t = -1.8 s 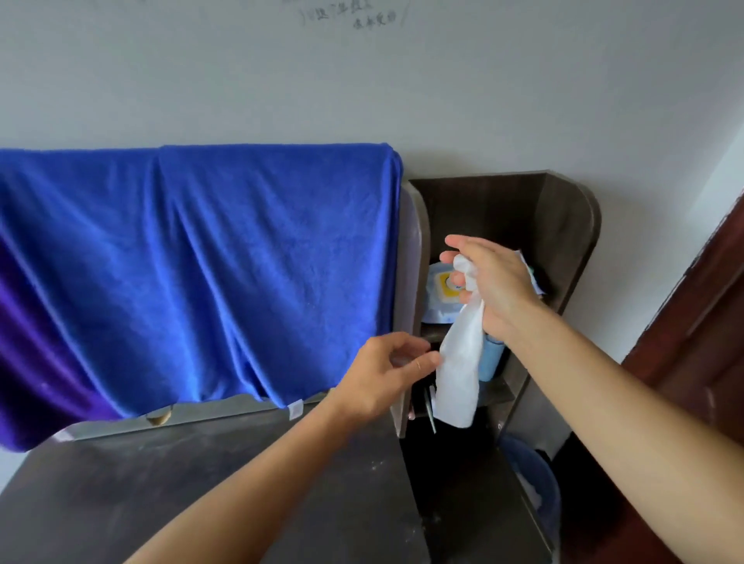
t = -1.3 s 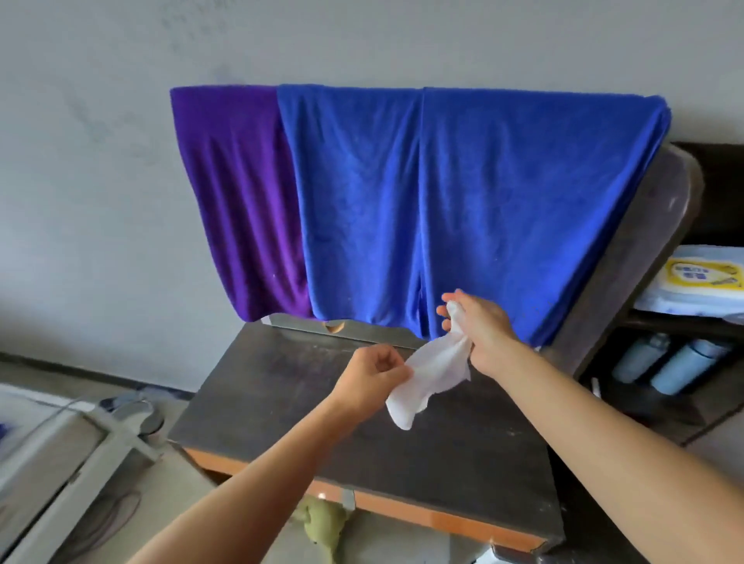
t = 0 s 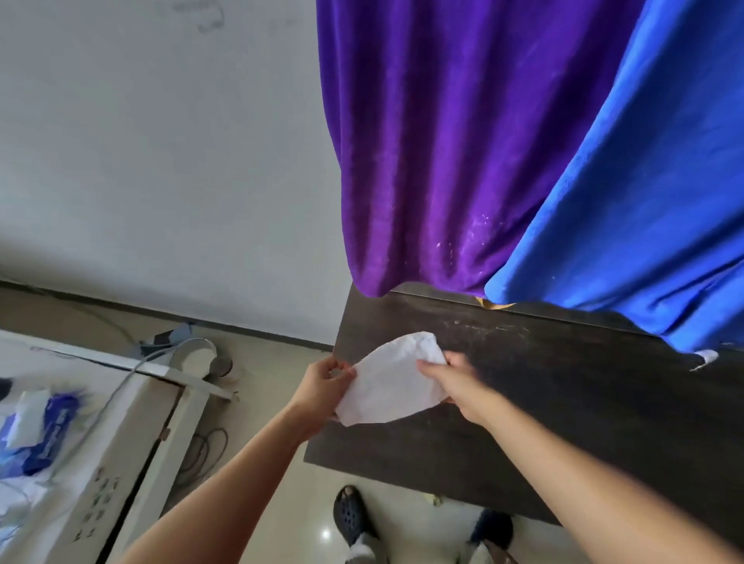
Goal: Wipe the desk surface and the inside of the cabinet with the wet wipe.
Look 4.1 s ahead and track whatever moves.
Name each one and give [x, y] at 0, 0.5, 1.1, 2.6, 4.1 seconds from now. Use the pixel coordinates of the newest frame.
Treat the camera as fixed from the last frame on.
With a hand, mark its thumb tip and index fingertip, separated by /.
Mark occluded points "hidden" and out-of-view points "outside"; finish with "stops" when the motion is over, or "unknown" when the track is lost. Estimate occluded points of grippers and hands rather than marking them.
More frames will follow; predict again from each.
white wet wipe: [389, 380] [356, 393] [372, 335] [373, 349] [376, 364]
left hand: [353, 369]/[351, 380] [304, 388]/[307, 385] [313, 395]/[319, 394] [316, 400]/[314, 406] [316, 395]/[318, 392]
right hand: [416, 363]/[422, 360] [361, 416]/[366, 400] [383, 349]/[378, 346] [396, 364]/[368, 344] [387, 384]/[374, 372]

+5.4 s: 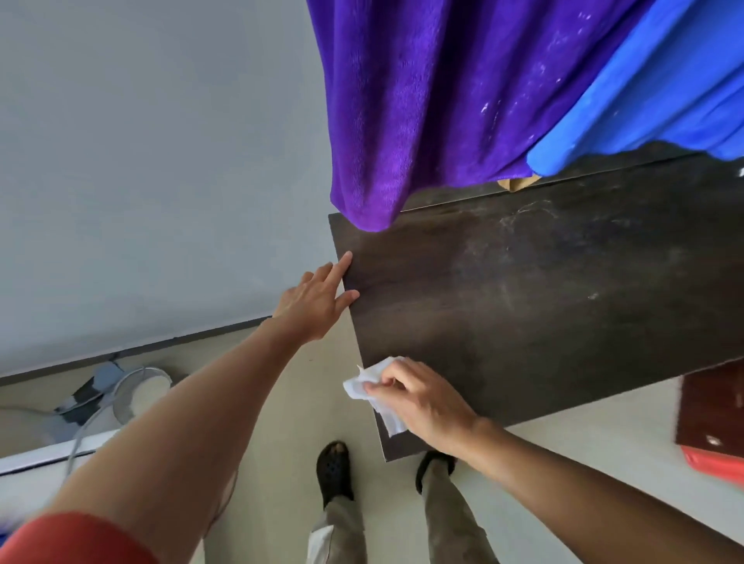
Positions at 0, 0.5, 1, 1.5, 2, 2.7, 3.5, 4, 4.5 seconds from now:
white wet wipe: [378, 390] [538, 374] [524, 359] [475, 381] [476, 376] [475, 217] [514, 212] [479, 228] [479, 222]
left hand: [354, 287]/[346, 251] [394, 330]/[388, 299] [407, 329]/[390, 293] [411, 322]/[387, 289] [410, 323]/[388, 292] [405, 322]/[387, 293] [405, 325]/[387, 294] [406, 323]/[387, 296] [481, 344]/[452, 327]
right hand: [377, 388]/[371, 387] [536, 395]/[537, 369] [521, 385]/[511, 359] [498, 408]/[469, 382] [505, 396]/[470, 378] [492, 251]/[470, 221] [519, 240]/[506, 212] [485, 238]/[480, 236] [489, 237]/[478, 234]

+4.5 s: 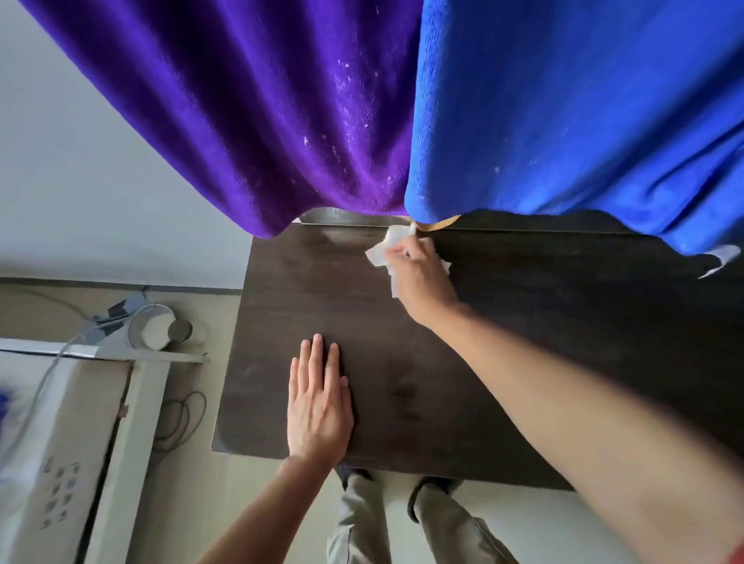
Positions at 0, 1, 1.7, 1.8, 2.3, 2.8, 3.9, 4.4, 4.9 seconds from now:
white wet wipe: [396, 254] [433, 345] [430, 329] [443, 288] [459, 396] [517, 463] [496, 440] [515, 413] [523, 345]
left hand: [339, 376]/[329, 350] [337, 379]/[328, 350] [337, 380]/[328, 349] [337, 380]/[328, 348] [339, 382]/[329, 349] [344, 381]/[331, 348] [391, 392]/[374, 360] [394, 393]/[376, 362] [426, 389]/[398, 363]
right hand: [402, 272]/[393, 266] [426, 389]/[422, 348] [427, 364]/[421, 329] [433, 317]/[435, 289] [429, 438]/[449, 391] [474, 504]/[504, 449] [504, 499]/[483, 445] [519, 472]/[503, 420] [523, 391]/[511, 349]

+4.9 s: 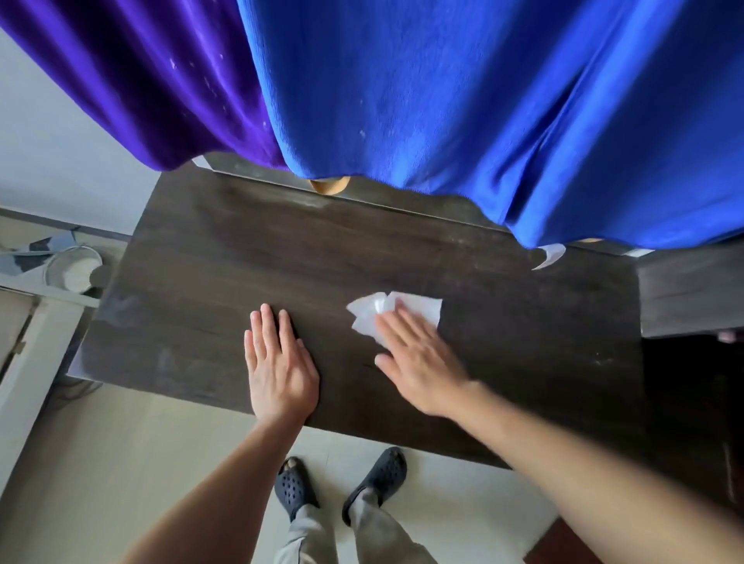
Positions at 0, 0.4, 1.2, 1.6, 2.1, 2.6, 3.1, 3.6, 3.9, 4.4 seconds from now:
white wet wipe: [391, 314] [421, 237] [568, 268] [432, 270] [445, 328] [425, 305] [439, 271] [541, 454] [446, 425] [458, 388]
left hand: [295, 343]/[278, 317] [295, 342]/[277, 317] [294, 342]/[277, 318] [294, 342]/[277, 317] [294, 343]/[278, 318] [293, 344]/[277, 317] [295, 345]/[279, 317] [304, 365]/[298, 333] [332, 391]/[328, 358] [372, 371]/[351, 344]
right hand: [379, 353]/[383, 318] [407, 258]/[413, 236] [533, 276]/[553, 273] [405, 298]/[419, 276] [437, 368]/[437, 335] [417, 343]/[420, 306] [416, 299]/[432, 268] [489, 479]/[525, 438] [430, 466]/[437, 422] [459, 429]/[450, 388]

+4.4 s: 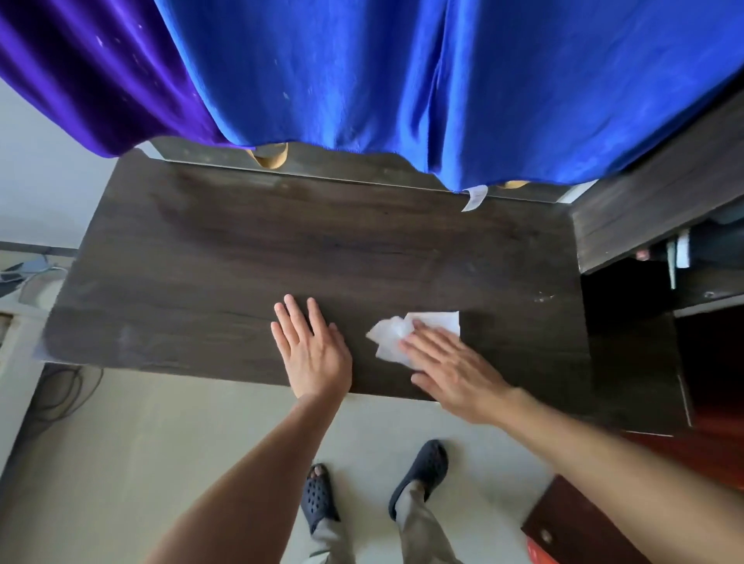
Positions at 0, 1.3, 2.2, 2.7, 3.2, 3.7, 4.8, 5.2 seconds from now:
white wet wipe: [410, 334] [502, 236] [550, 392] [585, 330] [562, 273] [556, 229] [562, 227] [559, 215]
left hand: [327, 326]/[307, 307] [329, 324]/[305, 304] [403, 339]/[393, 314] [433, 342]/[415, 313] stops
right hand: [413, 371]/[403, 336] [480, 266]/[493, 236] [538, 421]/[536, 386] [572, 359]/[581, 338] [540, 294]/[545, 274] [531, 243]/[547, 229] [539, 233]/[554, 226] [541, 222]/[545, 222]

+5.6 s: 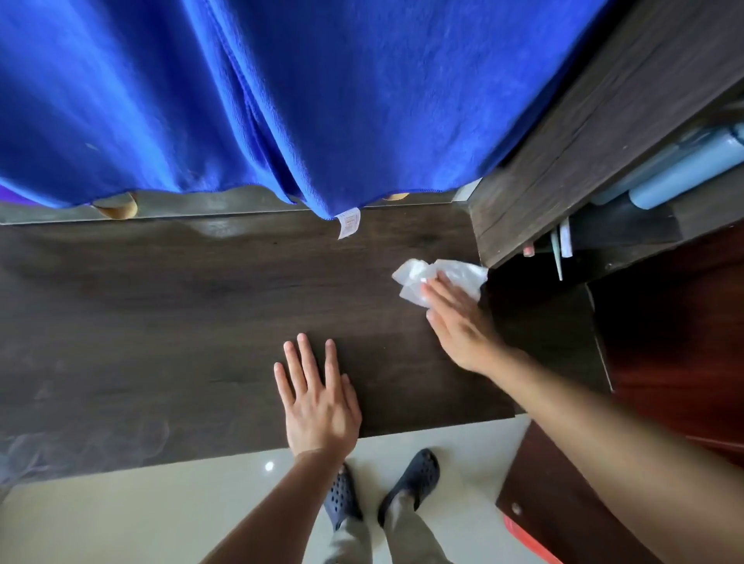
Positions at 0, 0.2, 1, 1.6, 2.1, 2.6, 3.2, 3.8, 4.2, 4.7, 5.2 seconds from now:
white wet wipe: [436, 281] [423, 259] [431, 252] [409, 387] [358, 380] [411, 366] [586, 375] [537, 323] [538, 345] [523, 289] [517, 278]
left hand: [339, 378]/[322, 347] [340, 378]/[323, 347] [341, 377]/[323, 347] [333, 379]/[322, 350] [301, 433]/[291, 388] [305, 425]/[297, 381] [464, 383]/[461, 363] [500, 334]/[476, 305] [500, 334]/[476, 304] [498, 325]/[477, 295] [489, 328]/[479, 299]
right hand: [432, 311]/[430, 288] [417, 286]/[417, 267] [426, 275]/[422, 260] [391, 430]/[393, 387] [339, 423]/[342, 390] [408, 399]/[394, 376] [607, 388]/[588, 376] [546, 335]/[533, 314] [561, 360]/[545, 346] [531, 304]/[521, 292] [524, 291]/[513, 270]

